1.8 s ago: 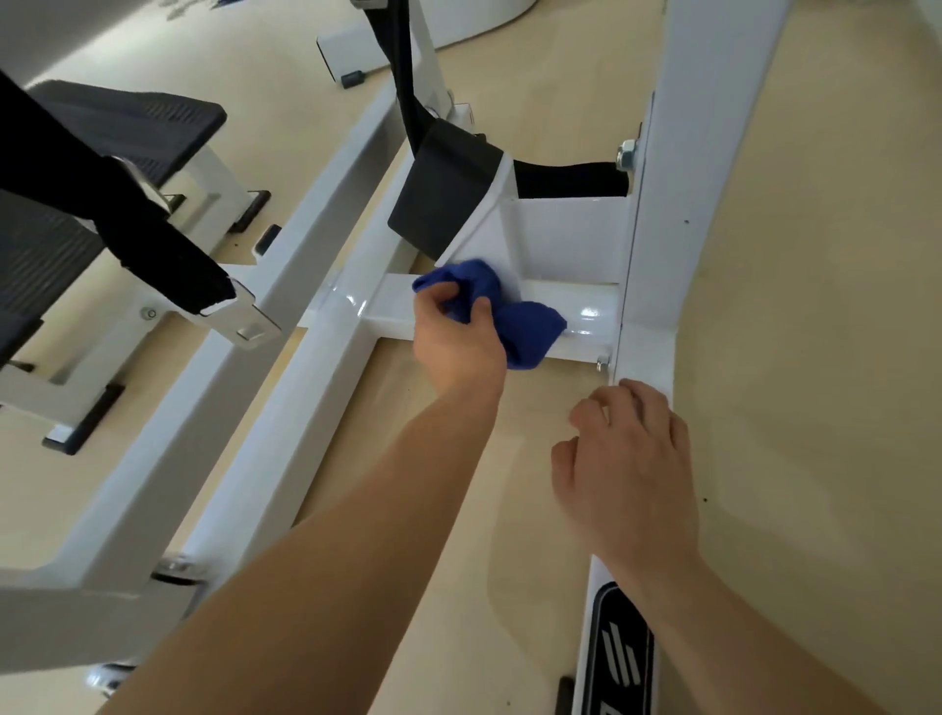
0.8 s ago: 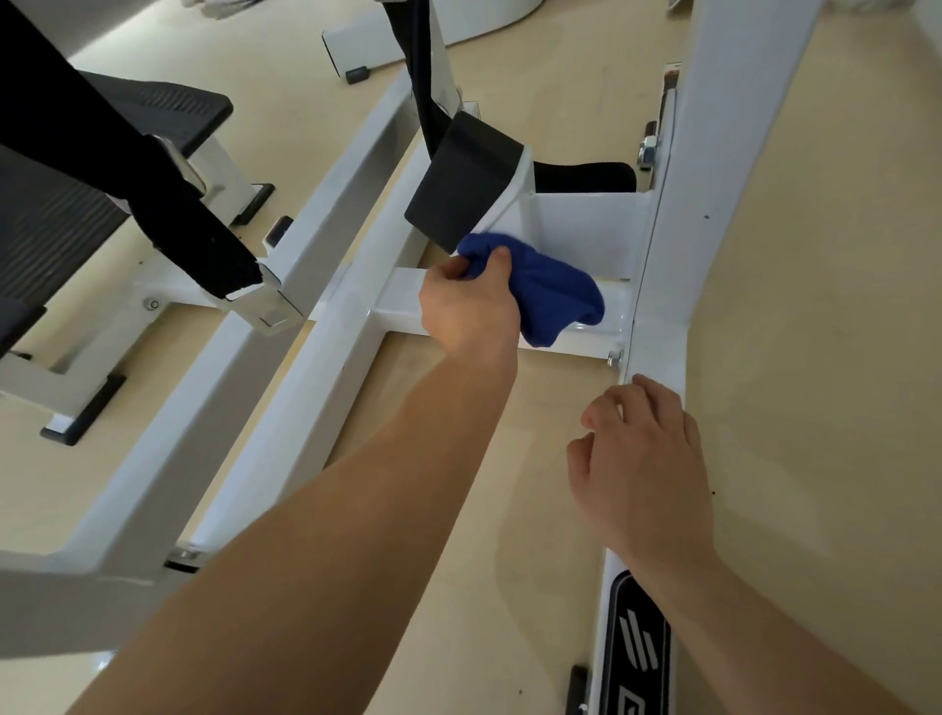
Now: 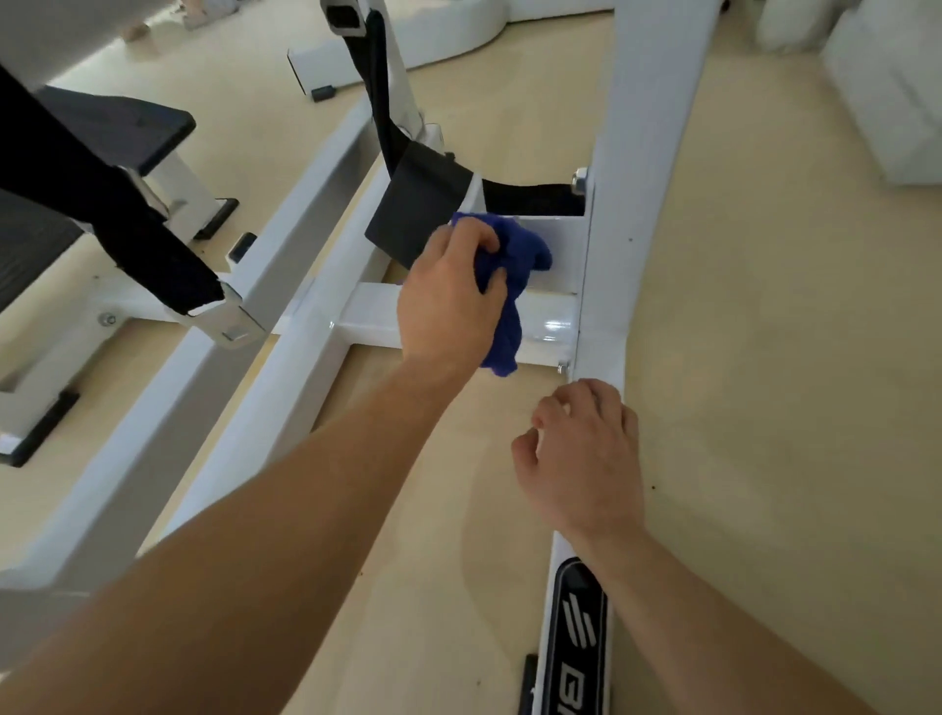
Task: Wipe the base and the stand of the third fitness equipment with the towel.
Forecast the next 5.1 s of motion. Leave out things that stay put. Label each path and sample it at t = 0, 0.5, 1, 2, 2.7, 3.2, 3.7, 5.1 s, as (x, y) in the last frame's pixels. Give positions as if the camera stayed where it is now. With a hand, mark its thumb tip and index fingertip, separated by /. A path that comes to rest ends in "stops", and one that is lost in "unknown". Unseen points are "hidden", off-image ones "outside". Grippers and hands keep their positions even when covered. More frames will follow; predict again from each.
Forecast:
blue towel: (508, 273) (538, 244) (546, 267) (538, 310) (533, 311) (393, 322) (392, 302) (391, 318)
left hand: (497, 271)/(491, 242) (518, 237)/(510, 219) (560, 256)/(524, 254) (543, 344)/(546, 322) (555, 355)/(556, 305) (375, 309)/(370, 288) (384, 301)/(384, 287) (381, 330)/(365, 325)
right hand: (541, 438)/(549, 435) (554, 443)/(545, 445) (553, 444)/(546, 445) (564, 441)/(548, 450) (560, 440)/(549, 448) (561, 449)/(552, 451) (555, 443)/(555, 453) (571, 446)/(572, 420)

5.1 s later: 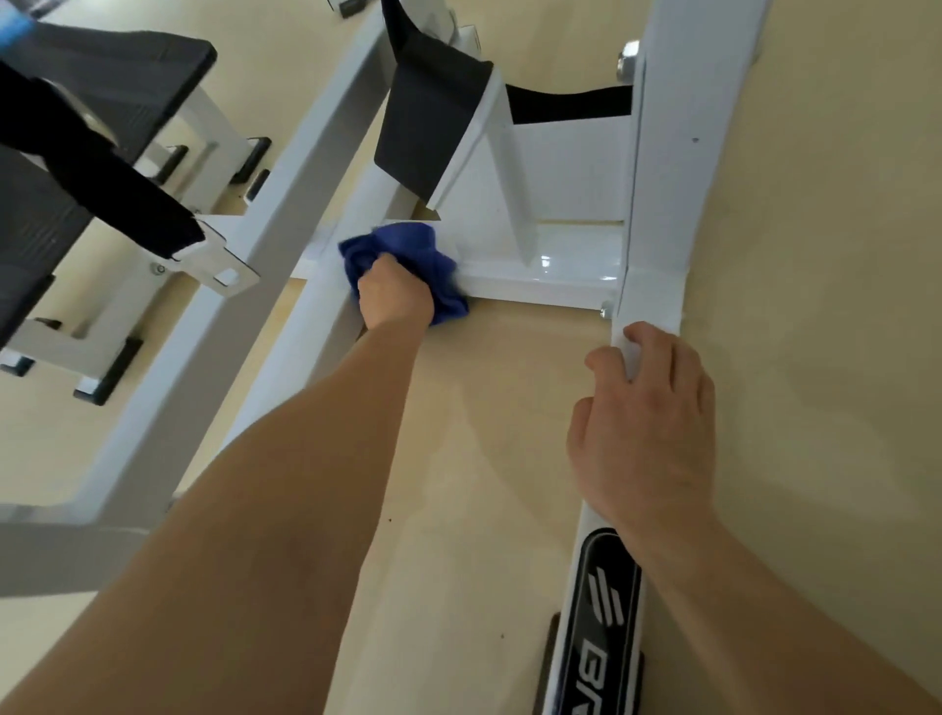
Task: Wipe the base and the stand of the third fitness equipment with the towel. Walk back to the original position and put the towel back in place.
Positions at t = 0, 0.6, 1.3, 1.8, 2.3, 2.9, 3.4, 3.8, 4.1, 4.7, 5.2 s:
blue towel: (415, 261) (442, 268) (458, 277) (571, 368) hidden hidden hidden hidden hidden hidden hidden
left hand: (404, 274)/(389, 269) (440, 290)/(440, 252) (443, 278)/(459, 270) (556, 358)/(571, 341) unknown
right hand: (606, 404)/(609, 374) (603, 407)/(606, 386) (598, 401)/(601, 403) (613, 427)/(598, 381) unknown

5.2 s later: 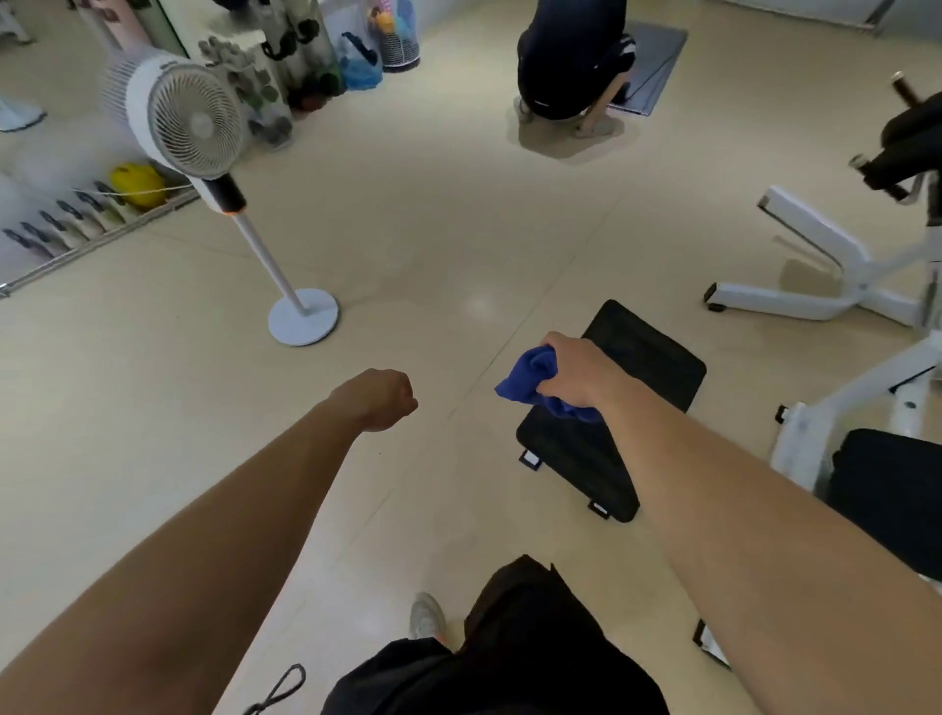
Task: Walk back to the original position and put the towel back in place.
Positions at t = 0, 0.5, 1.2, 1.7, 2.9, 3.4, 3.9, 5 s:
blue towel: (531, 377) (561, 240) (618, 91) (686, 34) outside outside outside outside
left hand: (407, 400)/(398, 405) (463, 229)/(460, 234) (563, 82)/(560, 89) (631, 27)/(627, 34) outside outside outside outside
right hand: (546, 384)/(542, 354) (571, 247)/(573, 230) (624, 94)/(628, 89) (686, 44)/(698, 30) outside outside outside outside

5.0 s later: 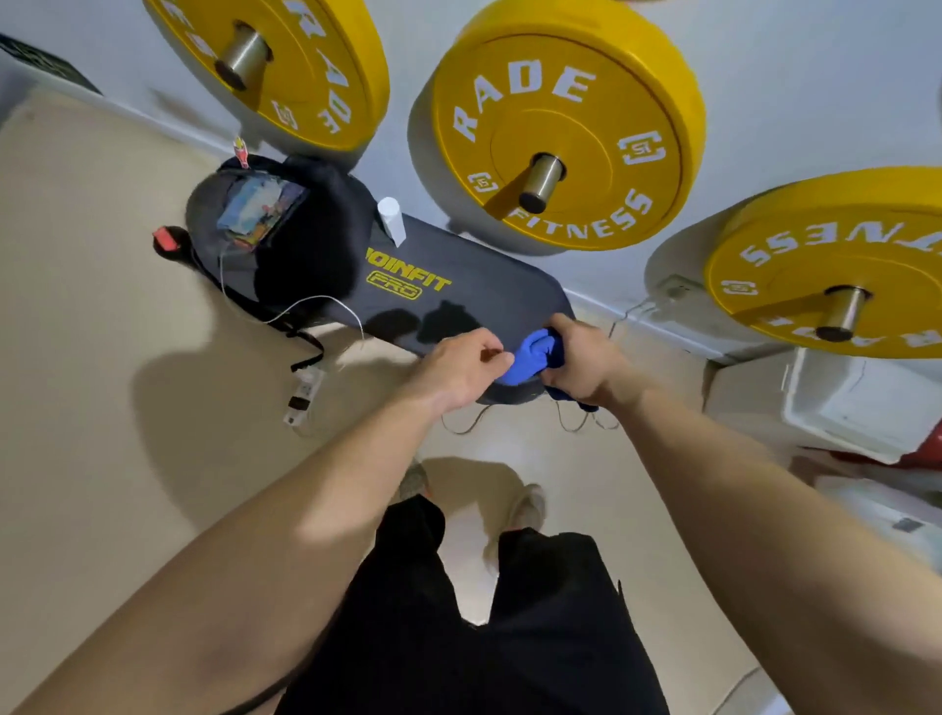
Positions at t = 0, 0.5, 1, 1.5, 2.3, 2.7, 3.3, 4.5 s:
blue towel: (533, 358) (492, 346) (499, 350) (496, 363) (500, 345) (510, 290) (503, 317) (503, 343)
left hand: (509, 356)/(502, 352) (473, 361)/(470, 351) (488, 370)/(493, 340) (480, 364)/(471, 362) (466, 326)/(464, 329) (447, 263)/(452, 261) (445, 353)/(454, 348) (477, 323)/(480, 317)
right hand: (546, 373)/(548, 343) (492, 348)/(506, 323) (508, 369)/(494, 365) (516, 362)/(519, 365) (545, 334)/(539, 332) (562, 259)/(566, 265) (561, 347)/(545, 340) (531, 324)/(536, 314)

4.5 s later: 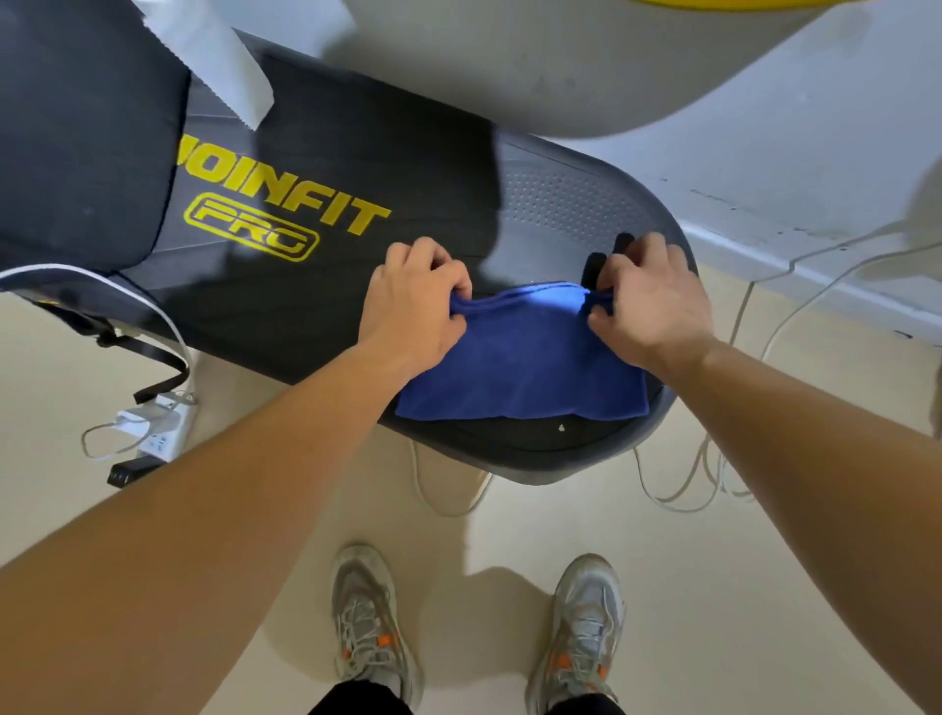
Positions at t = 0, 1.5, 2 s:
blue towel: (525, 358) (490, 382) (505, 377)
left hand: (457, 311)/(461, 297) (379, 359)/(373, 347) (375, 339)/(368, 327)
right hand: (595, 307)/(609, 279) (503, 427)/(494, 412) (377, 413)/(403, 391)

